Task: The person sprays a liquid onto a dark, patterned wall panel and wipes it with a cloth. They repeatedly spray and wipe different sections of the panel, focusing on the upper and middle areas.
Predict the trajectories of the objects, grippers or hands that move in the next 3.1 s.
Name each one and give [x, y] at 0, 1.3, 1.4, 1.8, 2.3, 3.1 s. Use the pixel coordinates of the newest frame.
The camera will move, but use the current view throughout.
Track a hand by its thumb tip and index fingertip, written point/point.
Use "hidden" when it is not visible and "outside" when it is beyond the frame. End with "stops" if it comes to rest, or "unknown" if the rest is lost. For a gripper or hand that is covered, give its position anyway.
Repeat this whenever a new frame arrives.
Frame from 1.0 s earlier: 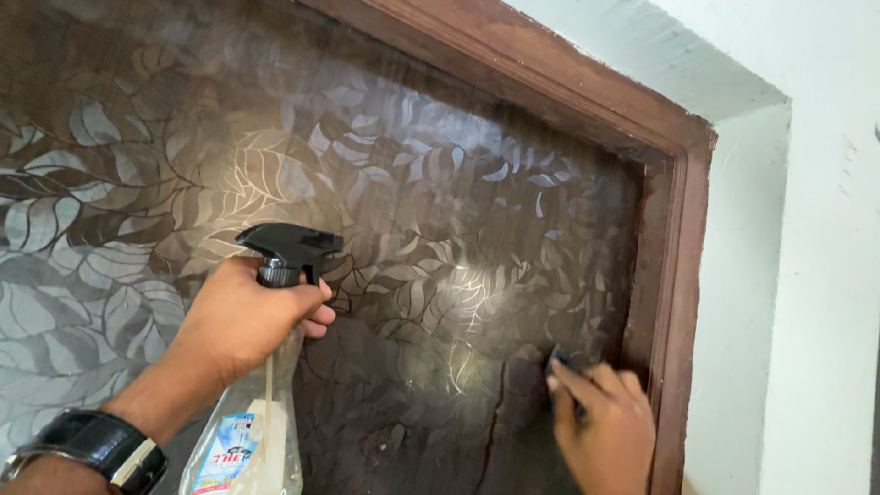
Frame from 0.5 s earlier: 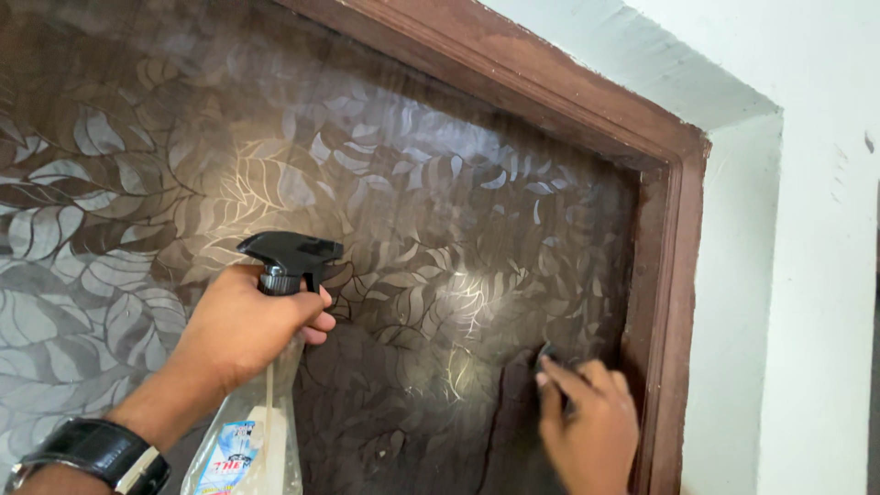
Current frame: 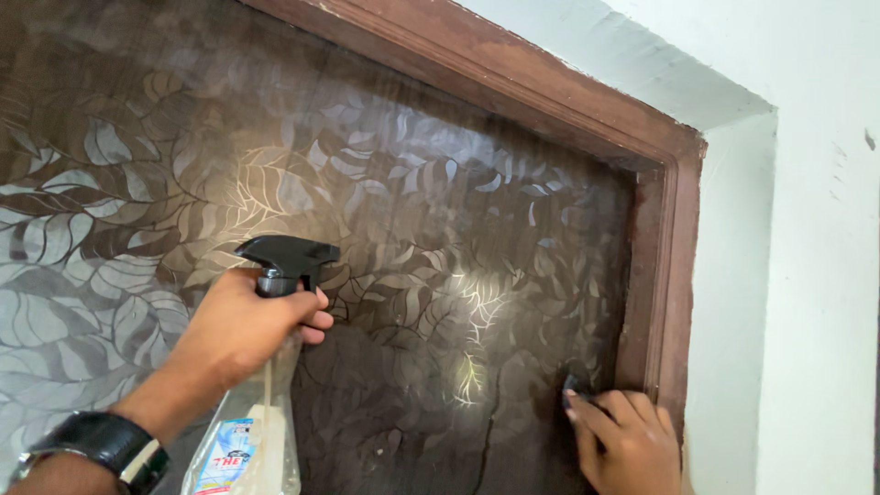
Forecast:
clear spray bottle with black trigger: [261, 385] [225, 421] stops
small dark scrubbing cloth: [575, 393] [542, 375] [567, 392] [550, 390] [529, 396] [483, 366]
left hand: [315, 296]/[319, 298] [274, 353]/[280, 350] [274, 351]/[282, 347] [268, 356]/[275, 344] [274, 354]/[279, 355] [270, 355]/[276, 356]
right hand: [578, 416]/[574, 398] [542, 404]/[538, 382] [557, 401]/[559, 383] [537, 400]/[542, 380] [513, 395]/[522, 375] [470, 375]/[477, 355]

